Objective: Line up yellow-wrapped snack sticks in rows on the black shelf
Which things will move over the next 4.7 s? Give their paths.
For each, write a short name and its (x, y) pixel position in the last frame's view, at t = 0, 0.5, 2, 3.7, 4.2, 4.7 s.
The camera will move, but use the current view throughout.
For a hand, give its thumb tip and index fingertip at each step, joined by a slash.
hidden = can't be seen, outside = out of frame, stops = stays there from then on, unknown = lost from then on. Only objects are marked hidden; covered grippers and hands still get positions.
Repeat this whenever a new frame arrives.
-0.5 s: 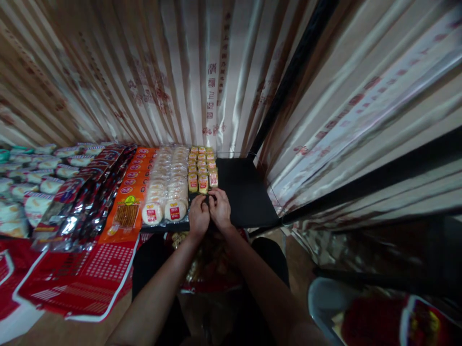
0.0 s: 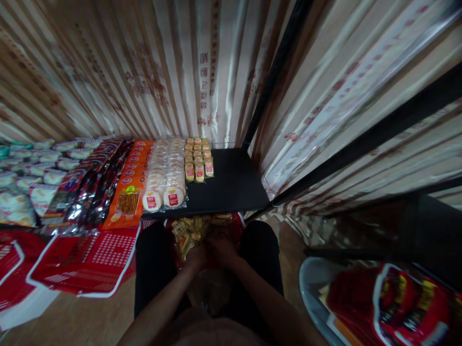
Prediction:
yellow-wrapped snack stick: hidden hidden hidden hidden (200, 227) (202, 195)
left hand: (209, 248)/(209, 246) (201, 240)/(202, 236) (209, 182)/(210, 177) (210, 244)/(211, 249) (201, 218)/(201, 222) (198, 204)/(196, 198)
right hand: (212, 249)/(205, 243) (208, 244)/(205, 241) (212, 178)/(215, 170) (216, 248)/(209, 242) (203, 236)/(204, 228) (203, 202)/(206, 197)

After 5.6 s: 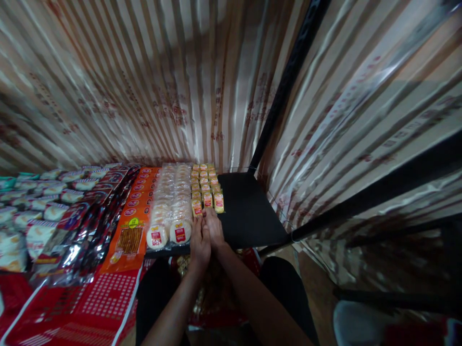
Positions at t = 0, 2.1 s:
left hand: (204, 225)/(202, 216) (230, 278)/(235, 274)
right hand: (202, 216)/(201, 215) (236, 288)/(231, 279)

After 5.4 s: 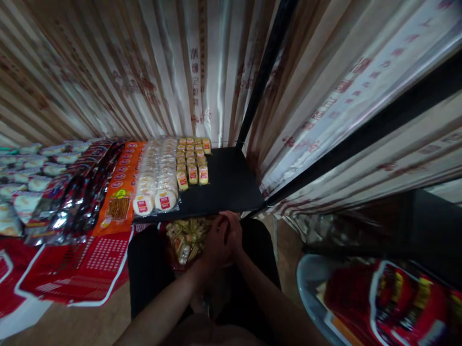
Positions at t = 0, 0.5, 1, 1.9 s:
left hand: (233, 230)/(231, 217) (201, 219)/(201, 214) (198, 223)/(203, 220) (201, 217)/(202, 217)
right hand: (226, 220)/(219, 213) (213, 219)/(210, 213) (207, 226)/(201, 221) (206, 231)/(203, 220)

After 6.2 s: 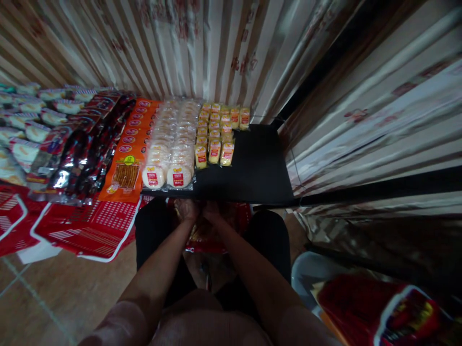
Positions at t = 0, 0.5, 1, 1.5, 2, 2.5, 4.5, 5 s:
yellow-wrapped snack stick: hidden hidden (237, 216) (264, 189) (261, 151) (265, 118) (256, 118) (256, 118)
left hand: (195, 202)/(191, 198) (208, 217)/(212, 211) (232, 221)/(229, 211) (263, 202)/(257, 193) (267, 165)/(264, 157) (263, 126)/(257, 122) (183, 212)/(182, 207) unknown

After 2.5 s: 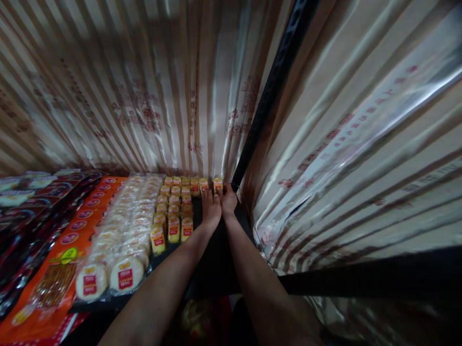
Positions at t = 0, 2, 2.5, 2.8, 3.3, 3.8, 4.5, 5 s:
yellow-wrapped snack stick: hidden hidden hidden outside (174, 342) (206, 308) (227, 206) (228, 188)
left hand: (215, 196)/(212, 190) (132, 324)/(134, 312) unknown

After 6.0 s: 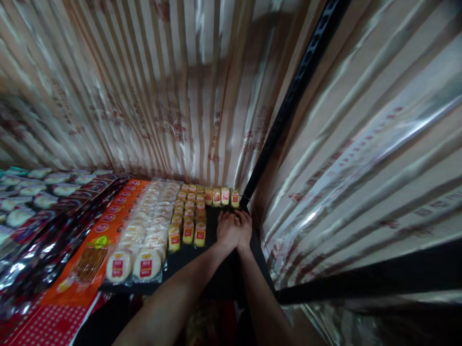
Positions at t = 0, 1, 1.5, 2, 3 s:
right hand: (236, 220)/(235, 212) (166, 326)/(160, 310) (161, 314)/(158, 303) (168, 343)/(167, 326) (234, 333)/(225, 318)

